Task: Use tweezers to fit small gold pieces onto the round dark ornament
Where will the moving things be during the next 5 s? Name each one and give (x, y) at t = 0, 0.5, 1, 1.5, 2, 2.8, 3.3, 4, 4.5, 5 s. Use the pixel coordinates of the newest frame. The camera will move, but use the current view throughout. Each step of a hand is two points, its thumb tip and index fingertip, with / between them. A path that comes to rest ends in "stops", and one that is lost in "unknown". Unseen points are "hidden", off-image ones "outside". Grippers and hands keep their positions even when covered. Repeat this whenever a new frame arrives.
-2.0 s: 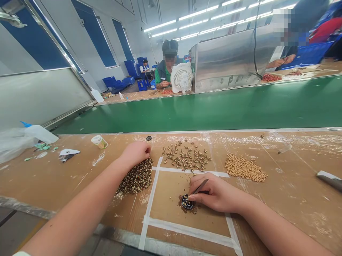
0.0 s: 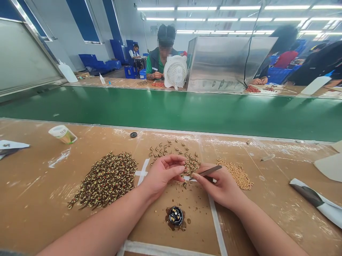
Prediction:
metal tweezers: (206, 172) (219, 161) (220, 161) (218, 163) stops
small dark ornament with gold ring: (185, 169) (189, 171) (189, 170) (189, 171) stops
left hand: (187, 169)/(185, 161) (192, 172)/(189, 167) (190, 170)/(187, 160) (193, 172)/(188, 164) (192, 172)/(187, 165) (189, 170)/(181, 168) (189, 172)/(179, 174) (190, 175)/(173, 177) stops
right hand: (194, 173)/(197, 184) (207, 158)/(217, 180) (207, 158)/(216, 180) (202, 162)/(210, 181) (201, 163)/(207, 179) (201, 164)/(205, 179) (202, 163)/(206, 179) (202, 165)/(212, 181) stops

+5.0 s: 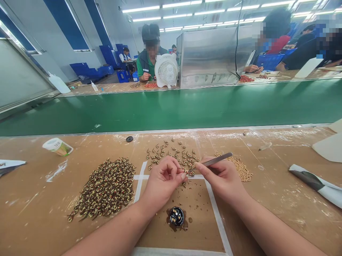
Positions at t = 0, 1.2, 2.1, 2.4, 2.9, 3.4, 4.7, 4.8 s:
metal tweezers: (212, 161) (218, 149) (220, 150) (218, 151) (216, 165) (214, 165) (204, 162) (196, 164)
small dark ornament with gold ring: (185, 173) (183, 166) (181, 166) (182, 166) (188, 171) (187, 172) (174, 173) hidden
left hand: (187, 173)/(172, 180) (183, 167)/(178, 166) (183, 167)/(178, 165) (183, 167)/(179, 165) (187, 168)/(191, 178) (187, 168)/(184, 180) (166, 158)/(174, 170) (149, 156)/(152, 164)
right hand: (196, 163)/(206, 179) (206, 151)/(209, 161) (214, 157)/(224, 165) (212, 157)/(221, 167) (200, 167)/(198, 174) (197, 167)/(194, 173) (189, 165)/(197, 180) (184, 167)/(191, 180)

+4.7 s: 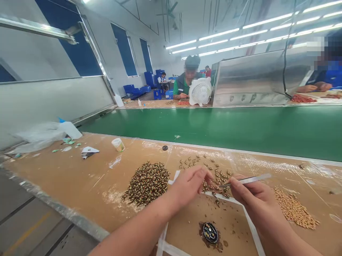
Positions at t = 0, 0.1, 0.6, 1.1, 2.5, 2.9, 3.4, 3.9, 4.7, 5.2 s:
metal tweezers: (246, 181) (236, 181) (228, 204) (220, 212) (225, 219) (247, 185) (252, 176) stops
small dark ornament with gold ring: hidden hidden hidden hidden (219, 173) (226, 179) (229, 187) (230, 188) (231, 190) (229, 191)
left hand: (206, 168)/(211, 182) (189, 163)/(189, 171) (149, 162)/(145, 162) (156, 154)/(153, 155) (220, 173)/(219, 172) (226, 180)/(223, 176) (229, 186)/(224, 181) (229, 188)/(221, 183) (229, 189)/(219, 185) (227, 190)/(217, 190)
right hand: (230, 180)/(236, 198) (224, 180)/(229, 197) (218, 205)/(224, 219) (212, 217)/(219, 230) (211, 221)/(214, 233) (236, 182)/(239, 201) (243, 171)/(250, 191) (241, 172)/(246, 190) (237, 172)/(250, 196) (237, 174)/(251, 198)

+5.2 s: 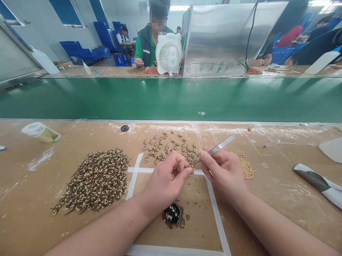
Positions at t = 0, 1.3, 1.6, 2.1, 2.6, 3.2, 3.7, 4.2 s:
metal tweezers: (214, 151) (208, 146) (222, 137) (217, 141) (224, 162) (224, 157) (221, 158) (223, 161)
small dark ornament with gold ring: (192, 169) (188, 159) (187, 159) (187, 160) (193, 166) (193, 170) stops
left hand: (190, 169)/(179, 172) (188, 159)/(180, 158) (188, 159)/(181, 158) (188, 159)/(183, 161) (194, 162)/(193, 177) (195, 168)/(192, 179) (196, 170)/(193, 181) (196, 171)/(193, 181)
right hand: (200, 150)/(212, 173) (197, 150)/(210, 161) (212, 143)/(227, 153) (212, 147)/(226, 155) (202, 165)/(195, 169) (205, 163)/(199, 169) (203, 164)/(202, 174) (203, 167)/(201, 173)

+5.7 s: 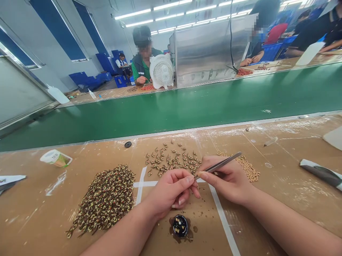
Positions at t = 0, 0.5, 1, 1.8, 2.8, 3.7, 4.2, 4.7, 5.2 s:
metal tweezers: (218, 166) (216, 164) (216, 165) (215, 167) (215, 164) (212, 160) (198, 179) (197, 182) (195, 184)
left hand: (195, 177)/(193, 188) (194, 176)/(193, 187) (195, 176)/(193, 188) (196, 177)/(190, 187) (193, 175)/(192, 175) (172, 160)/(174, 177) (161, 155)/(164, 174) (162, 153)/(164, 171) (163, 153)/(164, 170)
right hand: (199, 173)/(199, 181) (199, 172)/(198, 181) (198, 172)/(199, 180) (198, 175)/(198, 182) (198, 170)/(195, 174) (202, 161)/(197, 165) (191, 181)/(191, 185) (190, 185)/(192, 189) (188, 189)/(190, 191)

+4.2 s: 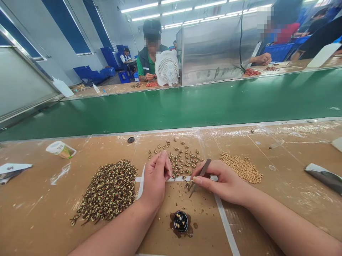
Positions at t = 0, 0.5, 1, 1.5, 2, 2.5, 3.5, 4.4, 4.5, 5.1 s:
metal tweezers: (200, 177) (199, 180) (198, 182) (198, 181) (197, 181) (197, 181) (211, 160) (227, 139) (225, 140) (221, 165)
left hand: (165, 151)/(167, 171) (166, 149)/(167, 168) (167, 150)/(167, 166) (169, 150)/(169, 167) (170, 150)/(169, 166) (170, 150)/(170, 166) (193, 171)/(194, 171) (176, 158)/(173, 178) (176, 157)/(173, 177) (189, 163)/(193, 175)
right hand: (193, 179)/(193, 182) (192, 182)/(194, 187) (190, 186)/(191, 188) (190, 186)/(191, 188) (190, 185)/(190, 187) (189, 184)/(189, 187) (203, 160)/(201, 165) (222, 136)/(229, 147) (220, 137)/(231, 149) (210, 164)/(203, 167)

